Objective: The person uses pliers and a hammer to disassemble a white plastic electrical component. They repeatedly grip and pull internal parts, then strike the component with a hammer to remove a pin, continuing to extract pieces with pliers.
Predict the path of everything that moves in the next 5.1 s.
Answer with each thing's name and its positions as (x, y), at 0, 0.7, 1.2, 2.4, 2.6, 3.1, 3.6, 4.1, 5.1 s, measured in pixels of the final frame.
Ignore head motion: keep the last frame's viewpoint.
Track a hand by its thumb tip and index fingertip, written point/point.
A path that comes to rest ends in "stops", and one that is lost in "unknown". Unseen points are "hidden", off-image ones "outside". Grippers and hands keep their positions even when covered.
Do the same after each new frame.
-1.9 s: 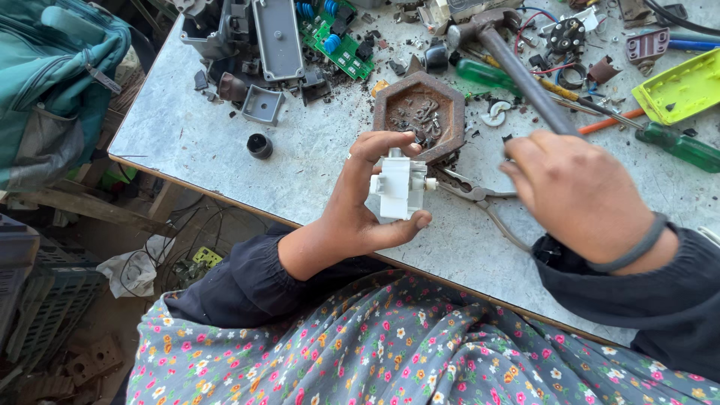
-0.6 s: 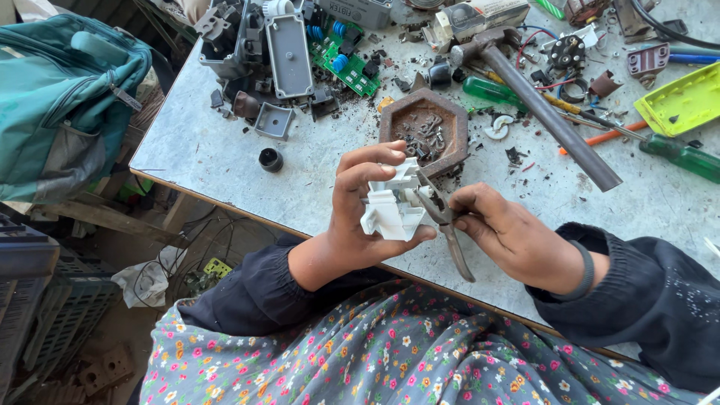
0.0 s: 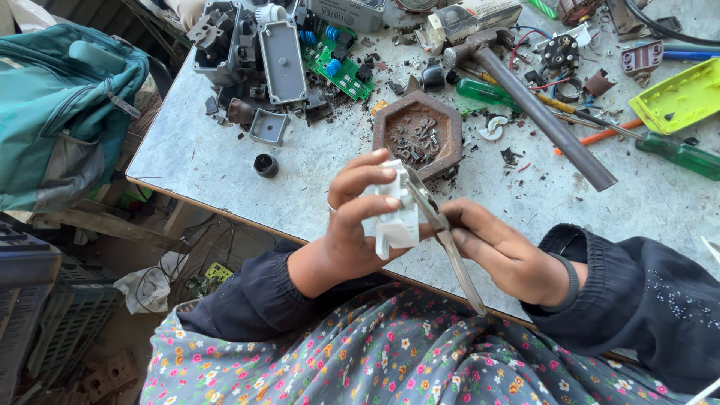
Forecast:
white plastic electrical component: (394, 209) (407, 222) (408, 220) (406, 216) (408, 217) (410, 214) (409, 209) (392, 191) (380, 181)
metal long-nose pliers: (440, 225) (448, 239) (450, 228) (461, 215) (462, 216) (464, 218) (469, 202) (465, 201) (449, 206)
left hand: (434, 232)/(391, 200) (442, 249)/(402, 212) (437, 265)/(401, 192) (420, 262)/(421, 159) (437, 270)/(443, 192) (419, 249)/(449, 183) (429, 252)/(431, 165) (417, 228)/(402, 144) (416, 219)/(380, 136)
right hand: (458, 236)/(432, 221) (456, 310)/(440, 223) (453, 274)/(446, 215) (462, 212)/(448, 185) (474, 206)/(453, 183) (475, 212)/(467, 199) (470, 212)/(457, 186) (454, 220)/(441, 177) (465, 222)/(461, 210)

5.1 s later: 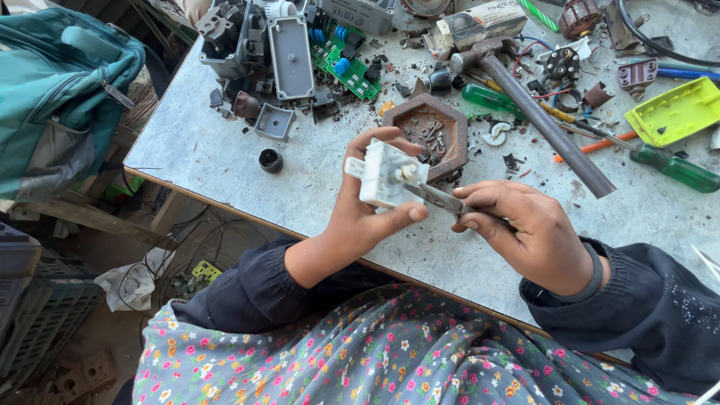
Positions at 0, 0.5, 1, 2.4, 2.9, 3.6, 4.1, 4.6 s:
white plastic electrical component: (389, 177) (405, 194) (406, 197) (420, 214) (401, 203) (395, 194) (394, 192) (402, 202)
metal long-nose pliers: (454, 205) (461, 198) (452, 202) (466, 221) (442, 219) (455, 210) stops
left hand: (424, 215)/(391, 133) (440, 242)/(413, 154) (443, 241)/(413, 157) (447, 261)/(431, 173) (420, 228)/(415, 171) (416, 227)/(401, 152) (411, 222)/(397, 151) (429, 237)/(412, 160)
right hand: (470, 221)/(467, 209) (466, 215)/(472, 199) (454, 228)/(464, 201) (453, 237)/(476, 209) (442, 238)/(452, 209) (439, 235)/(454, 192) (466, 229)/(447, 197) (460, 231)/(461, 198)

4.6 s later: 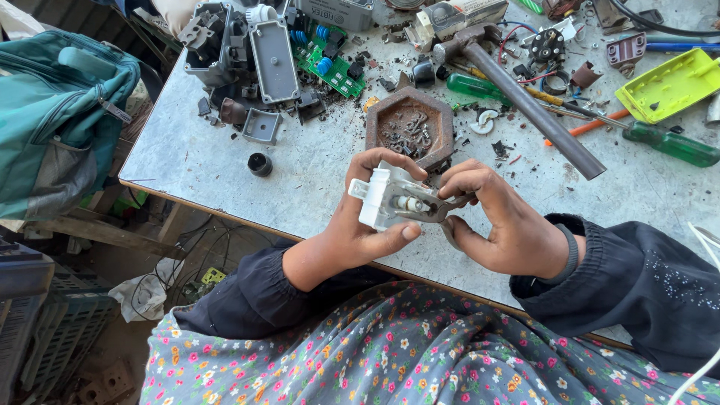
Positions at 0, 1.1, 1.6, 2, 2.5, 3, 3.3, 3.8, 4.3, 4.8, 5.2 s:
white plastic electrical component: (388, 199) (392, 204) (381, 201) (382, 200) (394, 215) (401, 204) (400, 203) (395, 204) (402, 209) (396, 202) (387, 185)
metal long-nose pliers: (440, 208) (438, 212) (434, 208) (435, 206) (439, 217) (451, 208) (450, 205) (448, 204) (473, 181) (444, 181) (452, 179)
left hand: (417, 233)/(397, 157) (415, 248)/(406, 161) (400, 211)/(405, 172) (400, 214)/(407, 171) (408, 274)/(409, 180) (422, 238)/(428, 181) (421, 238)/(427, 182) (423, 236)/(418, 179) (423, 244)/(425, 184) (417, 233)/(418, 167) (408, 211)/(401, 154)
right hand: (451, 225)/(447, 192) (446, 223)/(438, 191) (443, 205)/(430, 185) (444, 203)/(425, 183) (438, 219)/(432, 190) (465, 193)/(457, 181) (462, 204)/(453, 187) (464, 214)/(452, 196) (458, 203)/(469, 174) (467, 213)/(451, 172) (454, 213)/(454, 173)

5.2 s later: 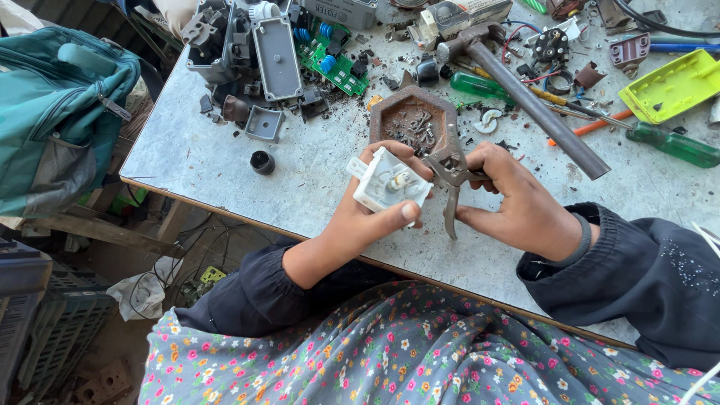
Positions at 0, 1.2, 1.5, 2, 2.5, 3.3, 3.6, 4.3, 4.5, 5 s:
white plastic electrical component: (390, 183) (390, 192) (390, 194) (392, 196) (393, 199) (401, 206) (405, 210) (395, 210) (385, 209) (386, 211)
metal long-nose pliers: (456, 178) (446, 196) (446, 198) (449, 202) (449, 209) (449, 207) (448, 211) (440, 216) (437, 210) (437, 207)
left hand: (413, 209)/(405, 152) (426, 242)/(397, 155) (424, 242)/(399, 156) (434, 237)/(401, 160) (431, 243)/(397, 165) (439, 244)/(408, 164) (442, 244)/(415, 169) (430, 231)/(414, 179) (424, 227)/(407, 180) (431, 245)/(400, 179)
right hand: (457, 212)/(458, 171) (444, 231)/(451, 180) (447, 221)/(451, 184) (452, 225)/(451, 186) (441, 240)/(455, 193) (442, 245)/(454, 195) (443, 246)/(450, 195) (445, 229)/(445, 195) (435, 230)/(445, 189) (439, 220)/(436, 176)

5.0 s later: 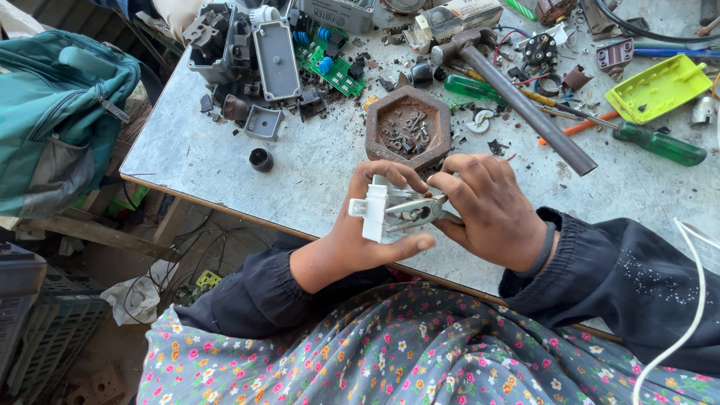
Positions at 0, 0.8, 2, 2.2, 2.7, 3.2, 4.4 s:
white plastic electrical component: (385, 211) (389, 199) (390, 192) (389, 191) (386, 189) (396, 203) (405, 209)
metal long-nose pliers: (434, 208) (440, 204) (461, 182) (447, 194) (438, 198) (439, 210) (455, 208)
left hand: (428, 245)/(398, 180) (431, 218)/(397, 159) (408, 223)/(411, 160) (410, 223)/(411, 159) (415, 221)/(410, 158) (429, 242)/(416, 167) (442, 255)/(420, 173)
right hand: (436, 221)/(433, 178) (447, 231)/(453, 210) (455, 221)/(460, 207) (452, 229)/(450, 205) (451, 233)/(451, 197) (448, 259)/(447, 203) (461, 210)/(458, 185)

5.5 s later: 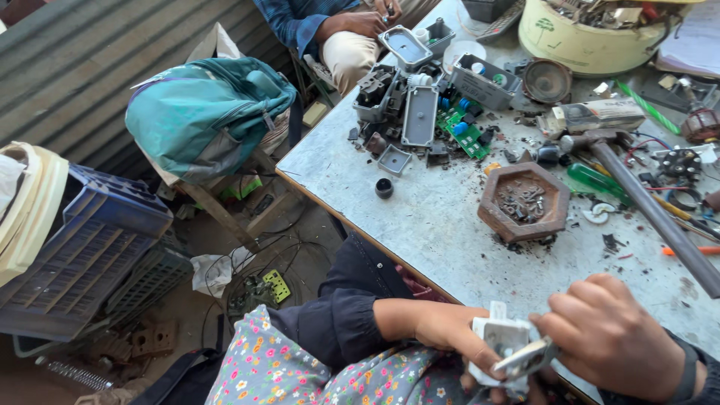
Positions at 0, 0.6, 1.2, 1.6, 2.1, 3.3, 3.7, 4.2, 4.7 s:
white plastic electrical component: (503, 350) (514, 316) (512, 315) (502, 308) (466, 266) (508, 296) (511, 303) stops
metal long-nose pliers: (540, 353) (562, 315) (545, 315) (547, 312) (570, 311) (542, 294) (535, 296) (544, 289) (541, 289)
left hand: (496, 374)/(505, 381) (494, 365)/(491, 263) (537, 367)/(512, 273) (526, 367)/(514, 271) (445, 259)/(491, 238) (514, 342)/(527, 268) (522, 353)/(536, 276) stops
right hand: (548, 340)/(542, 322) (557, 326)/(556, 299) (535, 330)/(536, 295) (537, 324)/(545, 300) (559, 301)/(585, 299) (539, 329)/(545, 290) (541, 330)/(543, 302) stops

